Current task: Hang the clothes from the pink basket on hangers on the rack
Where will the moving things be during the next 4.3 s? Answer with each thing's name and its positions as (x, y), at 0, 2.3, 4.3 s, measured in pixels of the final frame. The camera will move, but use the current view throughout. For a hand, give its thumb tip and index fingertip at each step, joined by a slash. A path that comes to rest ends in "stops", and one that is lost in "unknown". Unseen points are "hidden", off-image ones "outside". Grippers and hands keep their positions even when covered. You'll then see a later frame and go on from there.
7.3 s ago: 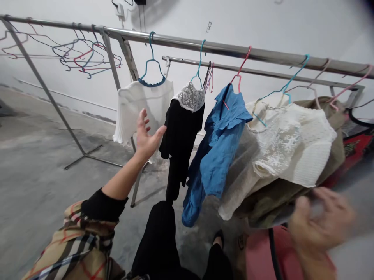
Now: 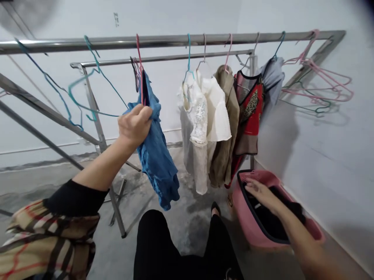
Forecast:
blue blouse: (155, 148) (263, 197) (243, 178)
white lace blouse: (195, 128) (188, 129) (298, 185)
left hand: (149, 118)/(150, 118) (197, 112)/(195, 111) unknown
right hand: (245, 186)/(244, 180) (246, 167)/(246, 164) (277, 155)/(286, 150)

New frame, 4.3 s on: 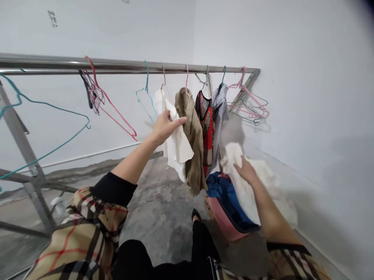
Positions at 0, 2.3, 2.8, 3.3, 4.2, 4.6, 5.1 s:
white lace blouse: (251, 183) (255, 203) stops
khaki garment: (193, 144) (193, 144) (187, 142) (176, 161) (179, 155) (177, 160) (183, 152)
pink hanger: (186, 88) (186, 88) (186, 88) (184, 108) (181, 111) (182, 110) (177, 105)
right hand: (235, 161)/(240, 155) (213, 203)/(214, 193) (213, 214)/(212, 205) (209, 217)/(206, 209) (192, 146)/(191, 138) (184, 131)/(182, 129) (186, 127)/(186, 126)

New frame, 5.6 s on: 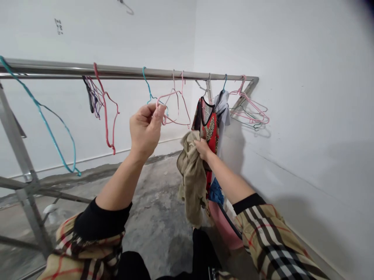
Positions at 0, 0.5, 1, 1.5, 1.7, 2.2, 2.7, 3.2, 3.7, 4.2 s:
khaki garment: (193, 175) (220, 180) (263, 187) (237, 204) stops
red patterned shirt: (208, 128) (208, 128) (208, 128) (208, 128) (208, 128) (203, 147) (203, 147) (201, 149) (199, 155) (199, 159)
pink hanger: (175, 107) (177, 112) (178, 117) (187, 112) stops

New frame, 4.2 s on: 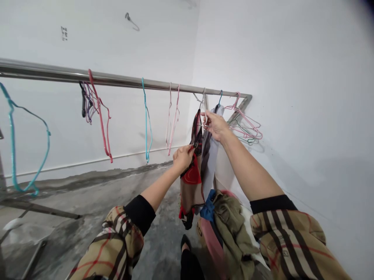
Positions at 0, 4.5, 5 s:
red patterned shirt: (192, 173) (250, 243) (250, 243)
light gray polo shirt: (211, 152) hidden (205, 255)
blue hanger with orange tip: (219, 104) hidden (196, 208)
pink hanger: (175, 124) (181, 129) (186, 132)
left hand: (194, 149)/(194, 148) (171, 117)/(174, 115) (175, 141)/(168, 130)

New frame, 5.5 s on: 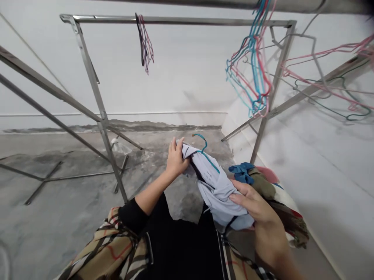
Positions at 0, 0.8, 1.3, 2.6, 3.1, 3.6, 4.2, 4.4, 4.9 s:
light gray polo shirt: (216, 191) (176, 187) (177, 188) (188, 192) (184, 193) (181, 187) (192, 187) (191, 184) (186, 173)
blue hanger with orange tip: (205, 156) (187, 183) (185, 186) (204, 169) (223, 146) (192, 181) (202, 175) (199, 168) (196, 145)
left hand: (187, 158)/(183, 140) (158, 167)/(160, 166) (153, 170)/(159, 163) (176, 171)/(177, 174) (178, 168)/(177, 172) (164, 162)/(164, 161) (168, 178)/(170, 174) (168, 171)/(167, 156) (165, 144)/(167, 142)
right hand: (228, 195)/(215, 187) (188, 181)/(183, 179) (198, 192)/(192, 190) (237, 184)/(229, 182) (241, 182)/(219, 169) (208, 189)/(201, 189) (202, 173)/(197, 172) (200, 165)/(196, 166) (216, 163)/(217, 143)

